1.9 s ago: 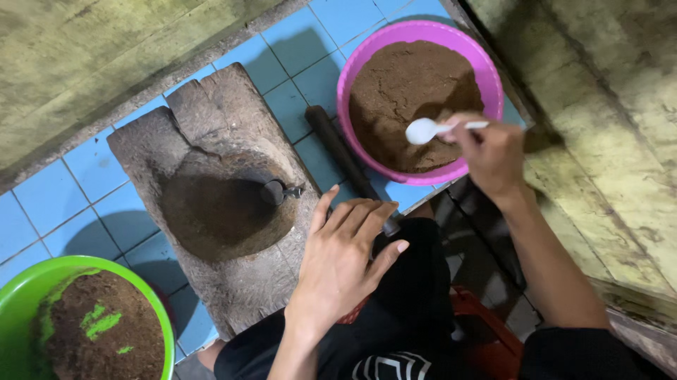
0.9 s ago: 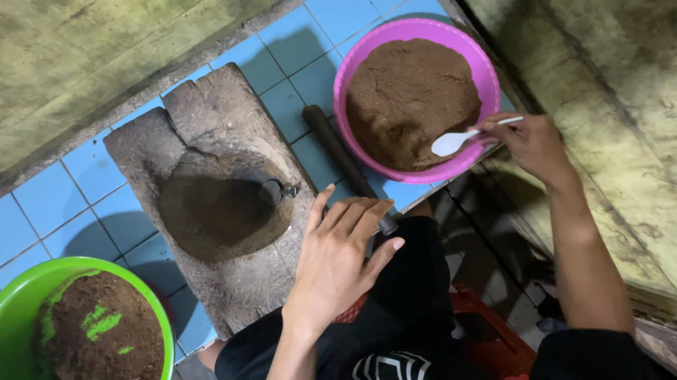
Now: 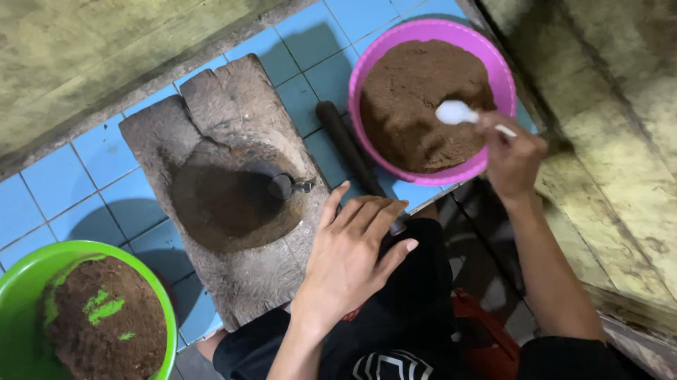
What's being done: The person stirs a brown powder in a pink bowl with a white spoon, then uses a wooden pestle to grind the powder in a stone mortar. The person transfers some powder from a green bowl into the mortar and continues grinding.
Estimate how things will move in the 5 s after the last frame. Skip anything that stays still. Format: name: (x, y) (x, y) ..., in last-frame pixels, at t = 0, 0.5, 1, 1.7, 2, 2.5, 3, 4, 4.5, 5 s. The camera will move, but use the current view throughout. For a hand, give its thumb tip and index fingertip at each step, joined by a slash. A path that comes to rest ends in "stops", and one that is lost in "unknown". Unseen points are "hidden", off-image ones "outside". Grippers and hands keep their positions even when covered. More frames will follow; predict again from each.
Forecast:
white plastic spoon: (476, 118) (429, 117) (435, 86) (465, 97) (520, 85) (486, 135) (444, 142) (441, 108) (438, 98) (427, 88)
right hand: (484, 120)/(481, 120) (439, 119)/(436, 114) (444, 83)/(436, 83) (480, 92)/(477, 93) (529, 83)/(521, 82) (490, 139)/(486, 136) (457, 143)/(450, 146) (448, 115)/(444, 115) (438, 108)/(442, 97) (437, 88)/(428, 94)

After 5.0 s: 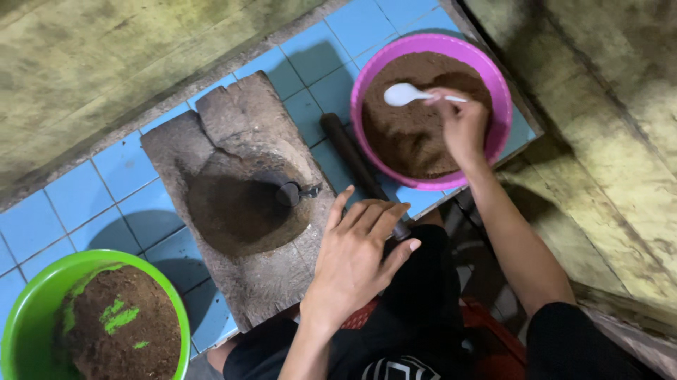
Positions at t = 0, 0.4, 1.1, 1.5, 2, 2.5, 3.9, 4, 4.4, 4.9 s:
white plastic spoon: (425, 96) (441, 87) (467, 110) (453, 95) (429, 109) (428, 122) (429, 107) (416, 105) (467, 112) (504, 90)
right hand: (435, 96)/(427, 102) (453, 88)/(449, 85) (478, 110)/(472, 112) (454, 103)/(455, 94) (432, 117)/(432, 107) (436, 128)/(434, 120) (436, 115)/(434, 105) (421, 112)/(418, 100) (477, 112)/(473, 107) (506, 94)/(505, 86)

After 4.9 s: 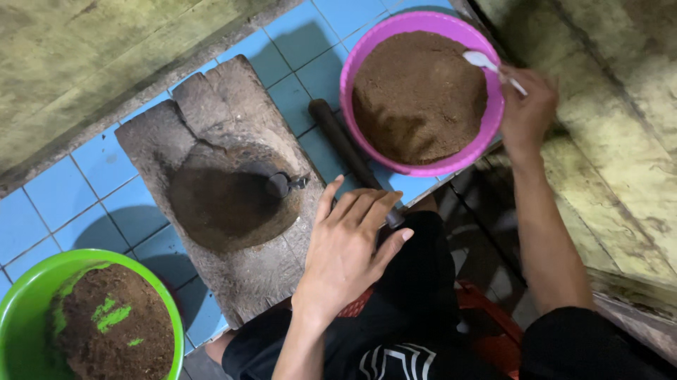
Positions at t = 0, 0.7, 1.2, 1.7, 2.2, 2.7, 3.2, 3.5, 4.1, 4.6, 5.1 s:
white plastic spoon: (497, 71) (470, 130) (479, 134) (495, 112) (499, 104) (467, 79) (445, 65) (492, 75) (491, 106) (499, 94) (484, 121)
right hand: (500, 75)/(498, 66) (477, 136)/(476, 127) (487, 139)/(482, 133) (506, 119)/(504, 112) (509, 111)/(508, 102) (471, 91)/(466, 81) (456, 57)/(446, 67) (510, 71)/(503, 68) (505, 101)/(496, 102) (508, 88)/(503, 94) (494, 100)/(495, 125)

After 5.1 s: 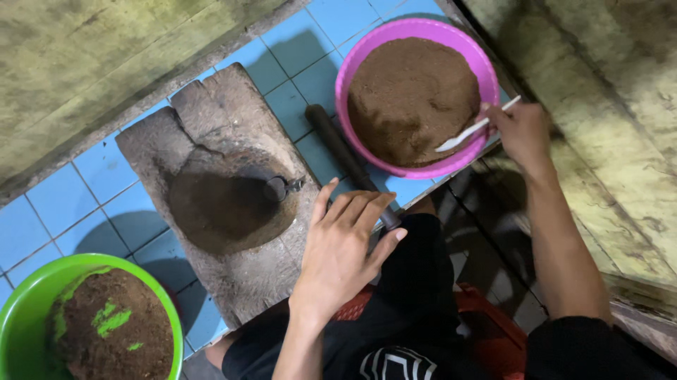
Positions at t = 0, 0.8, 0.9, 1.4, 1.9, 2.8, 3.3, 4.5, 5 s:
white plastic spoon: (477, 126) (476, 92) (466, 78) (471, 63) (418, 84) (391, 95) (412, 88) (409, 111) (416, 127)
right hand: (486, 105)/(489, 129) (491, 77)/(477, 90) (472, 80)/(471, 70) (485, 53)/(471, 67) (425, 76)/(422, 85) (394, 96)/(391, 89) (425, 88)/(420, 84) (412, 116)/(415, 105) (423, 127)/(418, 129)

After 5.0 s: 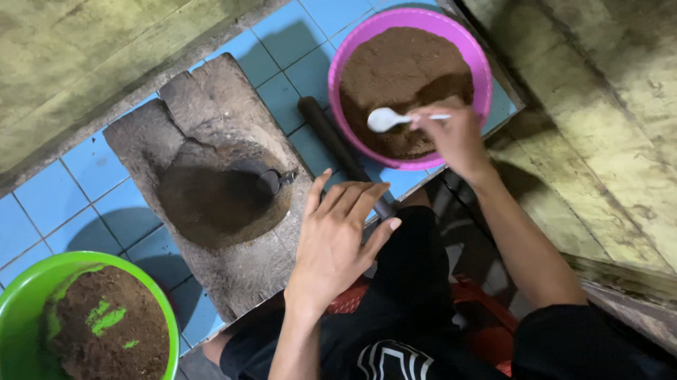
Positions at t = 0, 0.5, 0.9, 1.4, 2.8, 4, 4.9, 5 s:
white plastic spoon: (408, 118) (430, 139) (465, 113) (480, 93) (453, 130) (492, 78) (454, 78) (453, 83)
right hand: (416, 118)/(411, 120) (438, 141)/(433, 137) (476, 109)/(472, 111) (485, 85)/(487, 85) (446, 141)/(451, 129) (505, 71)/(497, 73) (457, 77)/(453, 85) (456, 82)/(450, 83)

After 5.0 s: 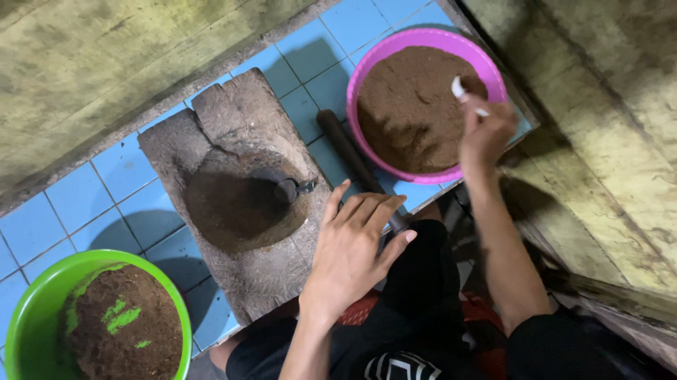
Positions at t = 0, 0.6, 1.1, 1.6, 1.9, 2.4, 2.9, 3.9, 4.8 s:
white plastic spoon: (469, 99) (424, 118) (414, 104) (409, 101) (417, 79) (408, 113) (432, 110) (427, 104) (442, 129)
right hand: (472, 99)/(466, 99) (420, 120)/(422, 117) (421, 112)/(418, 111) (415, 97)/(414, 103) (421, 80)/(423, 74) (413, 114)/(412, 113) (442, 109)/(437, 107) (436, 102)/(432, 105) (454, 123)/(446, 130)

